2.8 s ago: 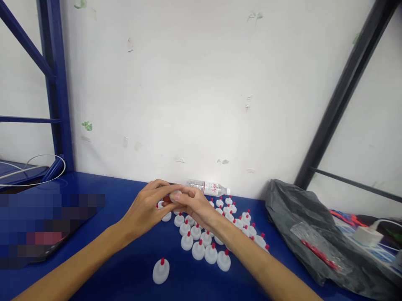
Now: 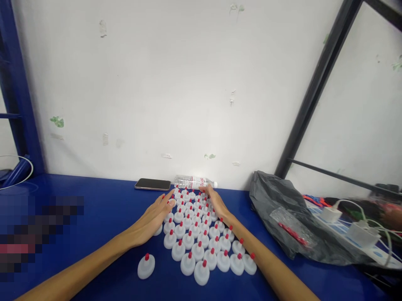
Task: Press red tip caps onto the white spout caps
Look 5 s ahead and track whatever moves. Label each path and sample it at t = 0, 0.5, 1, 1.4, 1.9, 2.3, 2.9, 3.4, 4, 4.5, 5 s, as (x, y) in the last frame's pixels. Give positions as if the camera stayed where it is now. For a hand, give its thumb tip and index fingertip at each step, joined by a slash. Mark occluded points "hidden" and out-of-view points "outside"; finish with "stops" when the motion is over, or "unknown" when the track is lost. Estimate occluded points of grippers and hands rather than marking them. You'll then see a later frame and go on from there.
white spout cap: (146, 267) (146, 267) (146, 267) (146, 267) (146, 267) (151, 263) (158, 245) stops

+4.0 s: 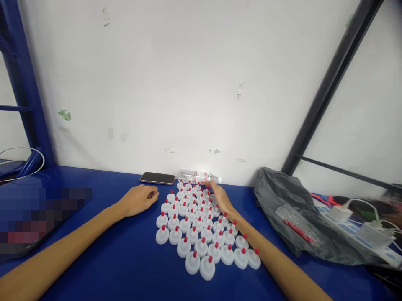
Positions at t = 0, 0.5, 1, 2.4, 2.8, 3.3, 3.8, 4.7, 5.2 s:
left hand: (160, 199)/(157, 196) (160, 199)/(157, 196) (160, 198)/(157, 195) (163, 202)/(160, 199) (164, 201)/(161, 199) (164, 202)/(161, 199) (166, 201)/(161, 201) (188, 246)/(193, 199) (196, 234)/(199, 214)
right hand: (213, 180)/(201, 182) (208, 181)/(198, 182) (215, 180)/(204, 184) (208, 184)/(207, 185) (208, 185)/(207, 186) (220, 176)/(218, 178) (218, 181)/(215, 183) stops

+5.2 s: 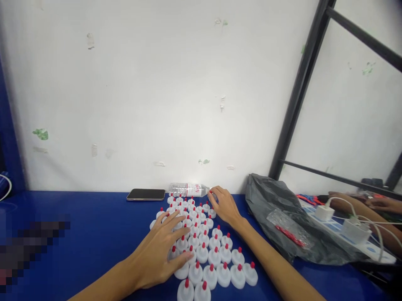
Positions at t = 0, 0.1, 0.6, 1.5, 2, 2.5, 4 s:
left hand: (189, 255)/(192, 231) (192, 250)/(194, 231) (200, 281)/(215, 262) unknown
right hand: (210, 193)/(209, 197) (210, 193)/(209, 197) (213, 192)/(211, 195) (214, 191)/(213, 194) (218, 188)/(216, 190) (192, 209)/(191, 189) (207, 192)/(206, 191)

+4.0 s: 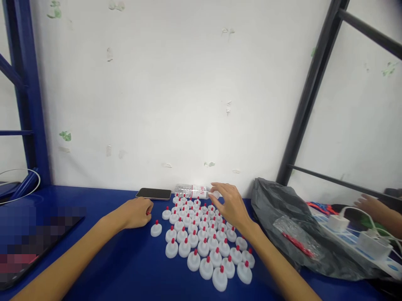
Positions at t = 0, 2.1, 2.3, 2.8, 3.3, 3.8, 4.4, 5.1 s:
white spout cap: (171, 248) (206, 196) (202, 200) (158, 264) (147, 266) stops
white spout cap: (184, 248) (184, 248) (184, 248) (178, 248) (172, 247) (186, 225) (185, 220) (216, 190)
red tip cap: hidden (172, 241) (172, 241) (173, 242) (174, 242) (184, 220) (163, 221) (139, 223)
right hand: (211, 194)/(210, 193) (206, 199)/(202, 189) (202, 201)/(199, 198) (159, 264)/(159, 260) (174, 243)/(172, 244) (184, 226)/(182, 222) (182, 227)/(181, 208) (211, 193)/(212, 187)

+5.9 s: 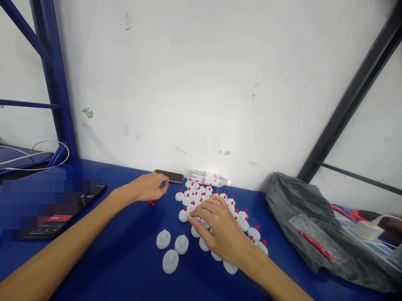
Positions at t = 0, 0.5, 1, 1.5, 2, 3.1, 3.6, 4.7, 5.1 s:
white spout cap: (183, 215) (183, 215) (206, 206) (233, 182) (193, 221) (181, 227) stops
white spout cap: (180, 196) (180, 196) (180, 196) (180, 196) (180, 196) (180, 196) (201, 200) (216, 191) (200, 206)
left hand: (171, 193)/(167, 190) (192, 208)/(187, 212) (203, 203)/(202, 207) (174, 164)/(171, 177) (163, 199)/(162, 195) (183, 196)/(183, 191) (199, 196)/(196, 199) (172, 192)/(169, 190) (188, 196)/(184, 202)
right hand: (193, 218)/(189, 222) (197, 211)/(194, 207) (196, 210)/(197, 194) (226, 184)/(223, 177) (188, 222)/(186, 221) (196, 215)/(189, 216) (197, 208)/(200, 188) (212, 194)/(217, 186) (197, 211)/(197, 201)

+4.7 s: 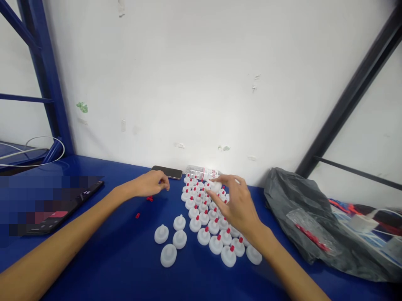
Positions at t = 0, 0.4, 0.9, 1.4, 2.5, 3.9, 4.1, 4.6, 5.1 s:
white spout cap: (214, 186) (198, 201) hidden hidden hidden hidden hidden hidden hidden
white spout cap: hidden hidden (173, 190) hidden (203, 195) (177, 196) (173, 209) stops
white spout cap: hidden hidden hidden hidden hidden (194, 213) (194, 213) (199, 204) (199, 194)
red tip cap: hidden hidden hidden hidden hidden (197, 206) (196, 206) (195, 198) (193, 188)
left hand: (170, 188)/(168, 186) (186, 192)/(183, 198) (177, 186)/(175, 187) (184, 193)/(186, 193) (202, 192)/(194, 203) (177, 192)/(178, 198) (176, 204)/(177, 208) (198, 210)/(195, 207) (197, 190)/(194, 194)
right hand: (210, 190)/(215, 181) (195, 206)/(195, 196) (195, 209)/(200, 212) (198, 204)/(198, 206) (197, 201)/(200, 189) (198, 203)/(197, 201) (196, 209)/(197, 209) (197, 203)/(196, 206) (198, 203)/(199, 181)

